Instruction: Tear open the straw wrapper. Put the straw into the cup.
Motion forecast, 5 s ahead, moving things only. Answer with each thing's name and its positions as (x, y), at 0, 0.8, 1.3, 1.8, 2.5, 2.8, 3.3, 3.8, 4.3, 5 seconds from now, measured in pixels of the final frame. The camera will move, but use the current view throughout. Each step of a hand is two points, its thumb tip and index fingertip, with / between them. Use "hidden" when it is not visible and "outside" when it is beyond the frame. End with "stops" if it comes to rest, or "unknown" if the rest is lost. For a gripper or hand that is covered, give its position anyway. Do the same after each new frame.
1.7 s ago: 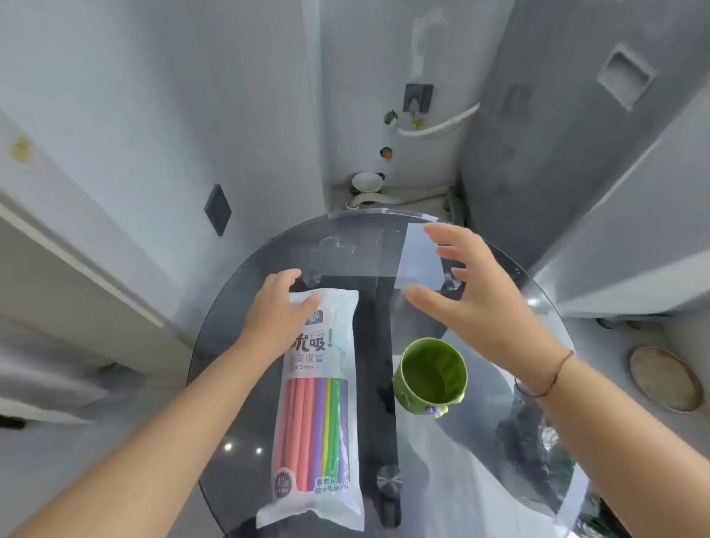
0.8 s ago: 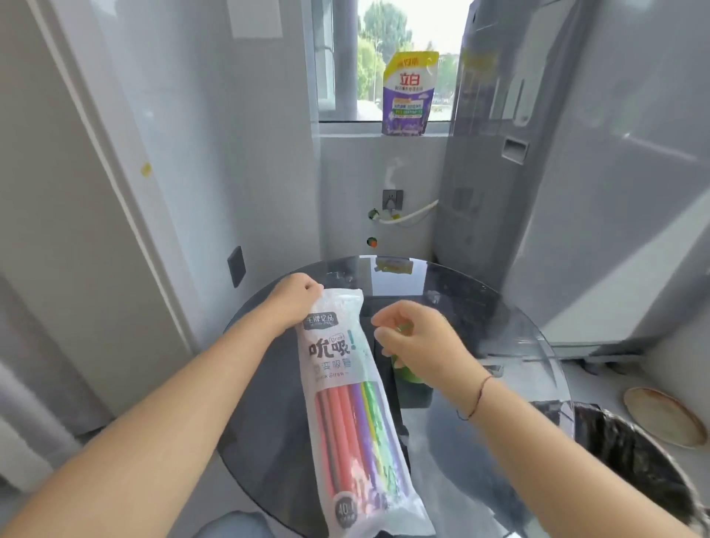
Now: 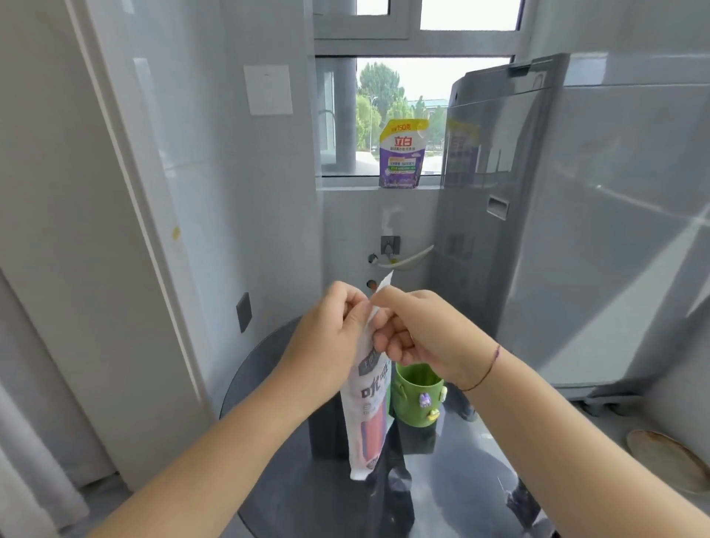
white plastic straw package: (367, 394) (366, 375) (336, 363) (356, 319) (341, 337) (324, 331) (319, 329) (319, 340) (313, 344) (314, 344)
bunch of mostly green straws: hidden hidden hidden hidden hidden hidden hidden (438, 340) (454, 325) (477, 320)
left hand: (368, 296)/(370, 308) (343, 303)/(349, 299) (349, 279)/(351, 284) (327, 335)/(361, 363) (365, 319)/(368, 316) (378, 319)/(375, 313) (371, 323)/(368, 311) (363, 330)/(358, 320) (354, 327)/(353, 322) (357, 325)/(354, 321)
right hand: (373, 305)/(372, 329) (395, 310)/(398, 331) (392, 317)/(388, 313) (405, 311)/(381, 307) (399, 347)/(402, 315) (414, 340)/(412, 319) (413, 339)/(412, 337) (420, 330)/(416, 326) (459, 312)/(444, 308) (451, 305)/(441, 305)

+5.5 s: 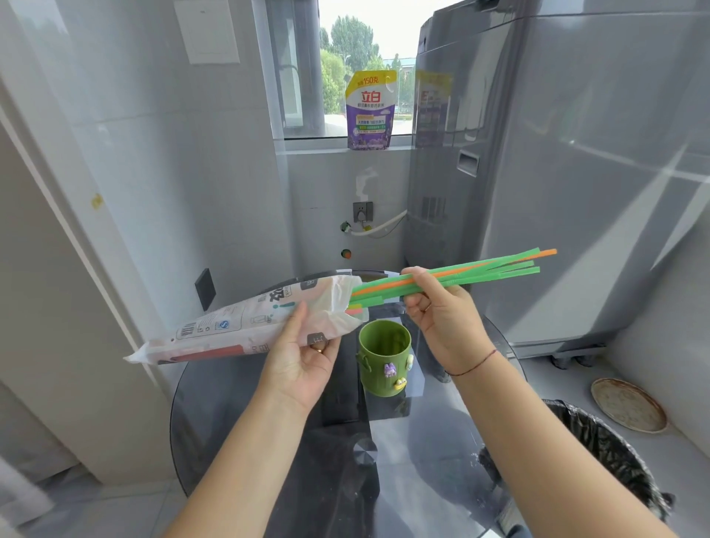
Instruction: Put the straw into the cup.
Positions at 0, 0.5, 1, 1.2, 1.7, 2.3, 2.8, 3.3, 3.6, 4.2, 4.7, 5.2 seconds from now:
white plastic straw package: (253, 325) (215, 347) (220, 346) (231, 347) (246, 342) (254, 340) (264, 336) (258, 334) (263, 326) (256, 338) (245, 344) (230, 352)
bunch of mostly green straws: (446, 277) (482, 268) (503, 239) (435, 260) (395, 291) (405, 298) stops
bunch of green, yellow and pink straws: hidden hidden hidden hidden hidden hidden hidden hidden hidden (389, 315) (403, 299) (436, 289)
left hand: (310, 300)/(310, 296) (274, 318)/(273, 316) (279, 318)/(276, 317) (290, 320)/(287, 318) (303, 320)/(297, 318) (310, 319)/(308, 315) (318, 315)/(322, 313) (323, 315)/(330, 309) (320, 309)/(325, 305) (319, 315)/(319, 309) (302, 318)/(299, 314) (286, 323)/(283, 320)
right hand: (413, 269)/(404, 271) (463, 263)/(457, 270) (483, 245)/(477, 253) (423, 267)/(422, 282) (379, 308)/(392, 317) (401, 320)/(430, 340) (347, 321)/(356, 299) (379, 332)/(355, 316) (367, 326)/(362, 319) (374, 309)/(367, 299) (405, 283)/(398, 277) (418, 280)/(413, 282)

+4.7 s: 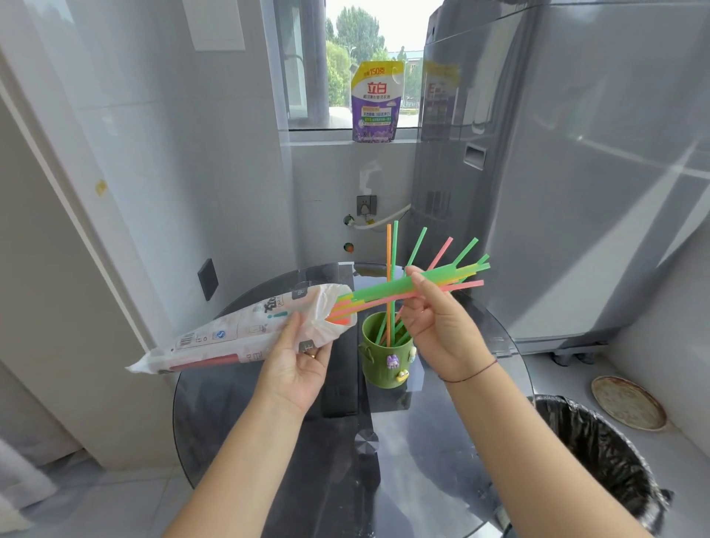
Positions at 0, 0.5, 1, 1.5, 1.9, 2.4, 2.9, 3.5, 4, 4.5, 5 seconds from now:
white plastic straw package: (248, 333) (233, 340) (236, 337) (248, 336) (258, 335) (264, 325) (265, 328) (236, 333) (252, 335) (226, 340) (233, 342)
bunch of green, yellow and pink straws: (410, 287) (444, 278) (473, 258) (407, 282) (417, 279) stops
bunch of red, green and yellow straws: hidden hidden hidden hidden hidden hidden hidden (378, 306) (399, 301) (406, 293) (423, 289)
left hand: (306, 307)/(303, 304) (290, 313)/(286, 310) (293, 308)/(285, 309) (306, 311)/(302, 308) (312, 310)/(307, 307) (323, 309)/(329, 302) (337, 312)/(344, 305) (304, 307)/(298, 305) (319, 307)/(317, 305) (297, 308)/(289, 307) (301, 310)/(292, 310)
right hand: (411, 274)/(403, 268) (423, 271)/(418, 273) (439, 260)/(436, 265) (381, 292)/(398, 296) (429, 257)/(473, 218) (353, 321)/(353, 306) (376, 325)/(358, 316) (400, 296)/(397, 291) (370, 296)/(366, 296) (404, 278)/(401, 280) (393, 285)/(390, 285)

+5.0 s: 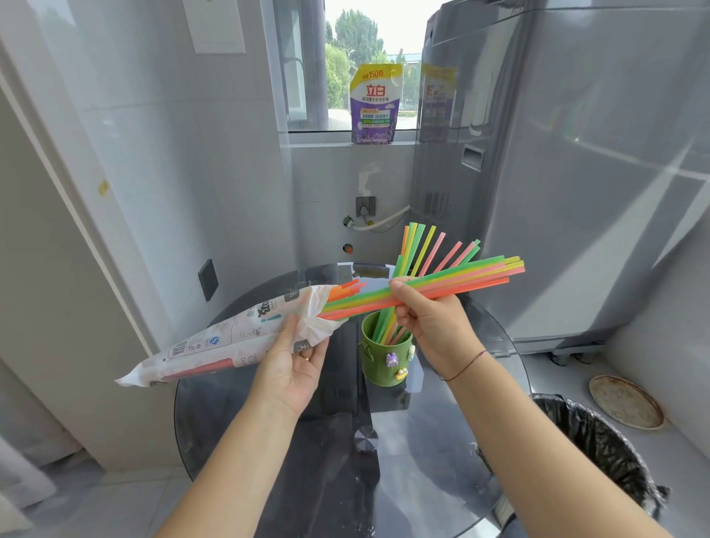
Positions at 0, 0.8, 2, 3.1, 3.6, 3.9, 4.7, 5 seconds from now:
white plastic straw package: (235, 339) (225, 341) (253, 328) (265, 328) (267, 338) (259, 329) (234, 343) (252, 337)
bunch of red, green and yellow straws: (422, 287) (487, 241) (408, 278) (413, 272) stops
bunch of mostly orange straws: hidden hidden hidden hidden hidden hidden (378, 301) (395, 301)
left hand: (302, 309)/(293, 308) (288, 307)/(283, 311) (312, 304)/(305, 301) (334, 311)/(352, 305) (349, 320)/(366, 317) (340, 320)/(355, 316) (308, 312)/(305, 306) (325, 313)/(326, 305)
right hand: (393, 283)/(390, 283) (455, 251)/(451, 254) (403, 263)/(412, 245) (369, 326)/(355, 303) (359, 312)/(350, 301) (372, 325)/(362, 321) (402, 285)/(393, 288) (363, 319)/(361, 294)

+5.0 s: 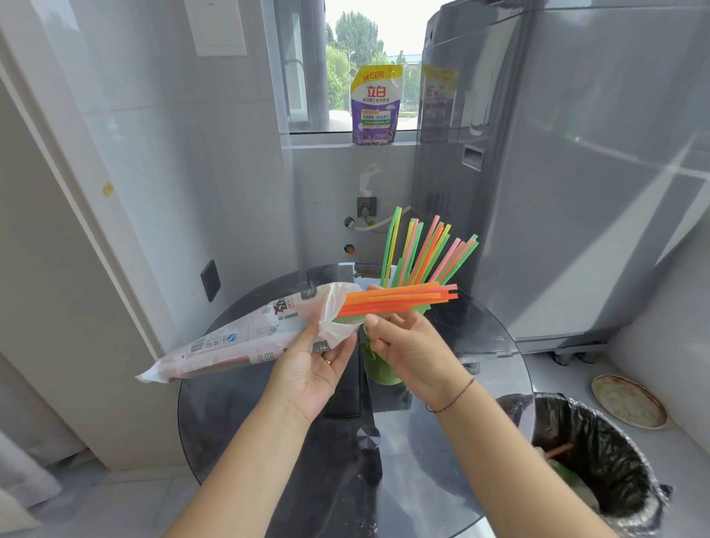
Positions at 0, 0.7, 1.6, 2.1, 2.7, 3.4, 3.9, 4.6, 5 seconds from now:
white plastic straw package: (255, 336) (233, 349) (242, 346) (247, 343) (271, 334) (280, 331) (278, 316) (253, 294) (257, 306)
bunch of mostly orange straws: (396, 300) (430, 286) (443, 259) (394, 270) (410, 281) (415, 272) stops
left hand: (327, 311)/(328, 304) (302, 319)/(305, 315) (309, 322)/(314, 318) (314, 321)/(316, 318) (327, 320)/(329, 312) (331, 318)/(332, 308) (347, 319)/(344, 300) (315, 299)/(312, 277) (320, 309)/(309, 287)
right hand: (365, 317)/(362, 293) (446, 269)/(438, 273) (436, 249)/(436, 258) (383, 271)/(395, 288) (415, 262)/(428, 232) (423, 272)/(419, 251) (366, 326)/(370, 310) (357, 344)/(358, 315) (404, 315)/(372, 323)

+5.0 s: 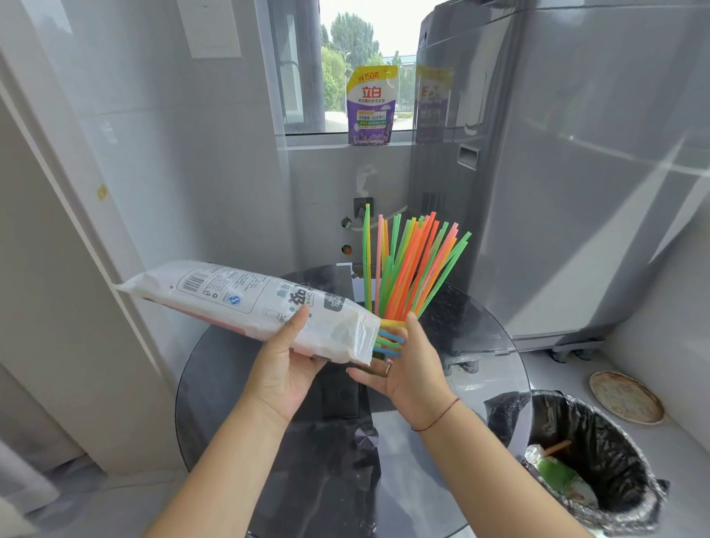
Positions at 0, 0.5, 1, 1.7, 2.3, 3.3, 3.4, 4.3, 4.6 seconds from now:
white plastic straw package: (253, 307) (252, 321) (242, 332) (268, 338) (261, 342) (232, 345) (232, 344) (256, 339) (259, 339)
bunch of blue, orange and green straws: (389, 338) (375, 337) (375, 332) (396, 321) (411, 316) (481, 241) (477, 237) (379, 272) (379, 275)
left hand: (316, 309)/(305, 288) (305, 316)/(292, 303) (284, 319)/(270, 314) (303, 320)/(296, 325) (303, 324)/(291, 329) (276, 323)/(266, 329) (276, 323)/(266, 329) (290, 322)/(275, 327) (296, 320)/(284, 325)
right hand: (400, 314)/(369, 323) (386, 325)/(368, 320) (391, 324)/(388, 325) (355, 322)/(357, 294) (387, 301)/(385, 304) (450, 240)/(449, 246) (448, 237)/(449, 243) (371, 281)/(392, 286) (410, 241)/(424, 224)

